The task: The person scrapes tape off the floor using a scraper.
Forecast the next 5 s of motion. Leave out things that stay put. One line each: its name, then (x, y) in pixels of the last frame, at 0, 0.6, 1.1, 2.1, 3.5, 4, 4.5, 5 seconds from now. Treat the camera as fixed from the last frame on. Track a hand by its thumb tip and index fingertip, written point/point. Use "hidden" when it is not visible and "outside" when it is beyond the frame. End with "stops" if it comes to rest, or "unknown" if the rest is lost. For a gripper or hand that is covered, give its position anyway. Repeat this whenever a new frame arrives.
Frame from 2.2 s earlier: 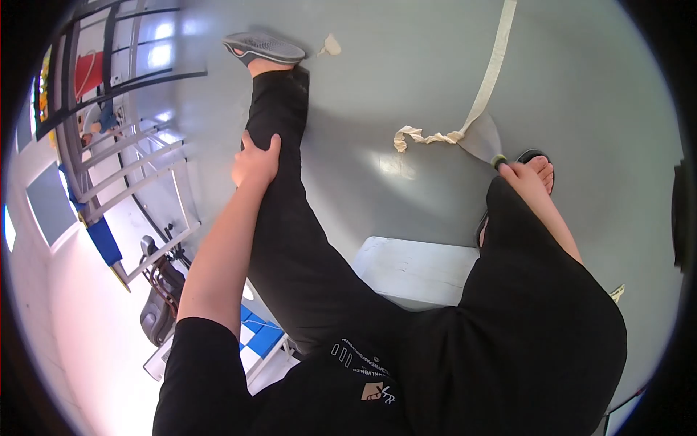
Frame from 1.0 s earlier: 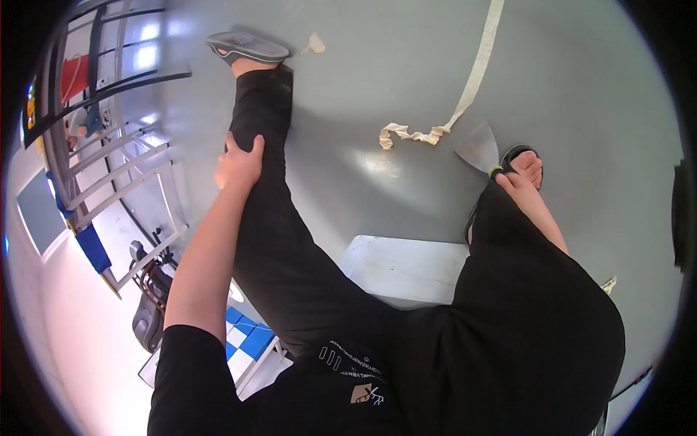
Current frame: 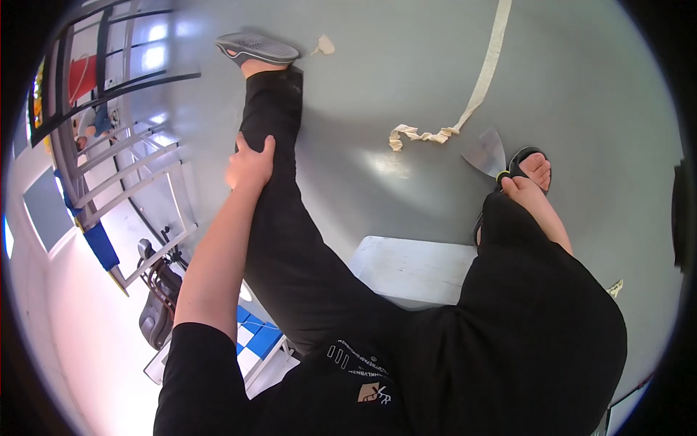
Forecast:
metal scraper with black and yellow handle: (491, 159) (487, 157) (535, 152) (505, 120) (500, 126) (491, 133) (489, 132) (500, 147)
right hand: (500, 174)/(503, 188) (497, 183)/(503, 188) (552, 180)/(552, 169) (534, 138)/(534, 135) (528, 146)/(529, 143) (515, 159)/(518, 154) (516, 162)/(520, 151) (524, 169)/(524, 163)

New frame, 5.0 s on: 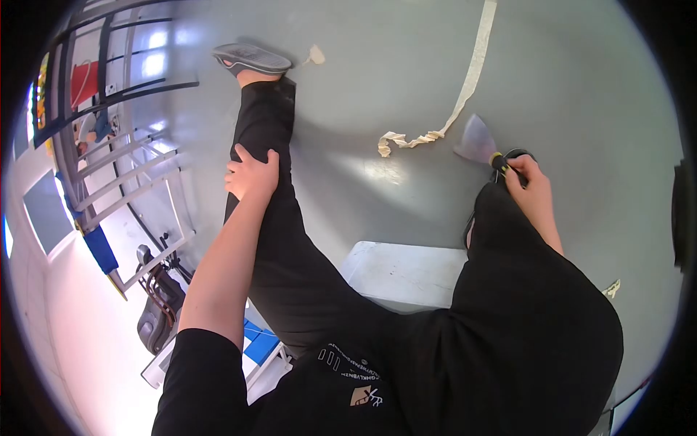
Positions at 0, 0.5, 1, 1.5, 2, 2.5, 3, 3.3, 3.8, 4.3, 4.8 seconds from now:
metal scraper with black and yellow handle: (486, 149) (493, 151) (481, 152) (439, 142) (483, 154) (490, 159) (521, 137) (521, 108) (530, 96) (522, 101) (510, 90)
long strip of beige masking tape with crumpled end: (443, 131) (446, 133) (440, 104) stops
left hand: (270, 154)/(234, 148) (269, 154)/(234, 148) (269, 153)/(234, 148) (269, 154)/(234, 149) (269, 153)/(235, 149) (306, 171)/(271, 151) (496, 77)/(485, 58) (333, 17)/(327, 6) (314, 89)/(304, 86) (302, 91)/(298, 86) (308, 91)/(300, 86)
right hand: (510, 171)/(511, 164) (513, 167)/(515, 159) (503, 163)/(506, 157) (466, 153)/(467, 144) (515, 172)/(511, 172) (515, 176)/(513, 173) (539, 158)/(534, 150) (547, 130)/(546, 125) (559, 109)/(562, 107) (554, 118)/(556, 116) (544, 111)/(545, 110)

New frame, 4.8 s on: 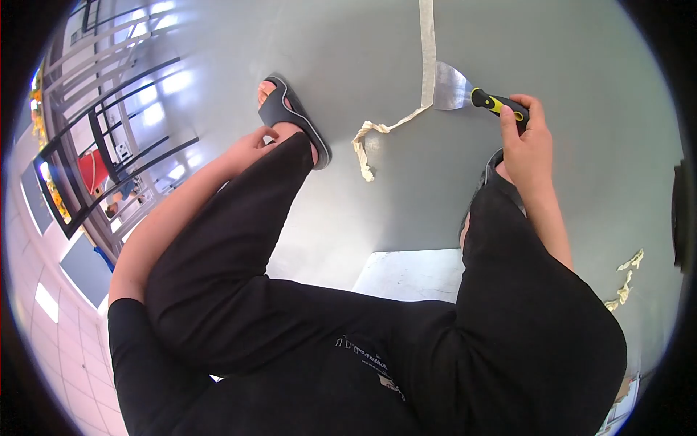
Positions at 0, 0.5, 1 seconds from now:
metal scraper with black and yellow handle: (466, 94) (485, 102) (467, 95)

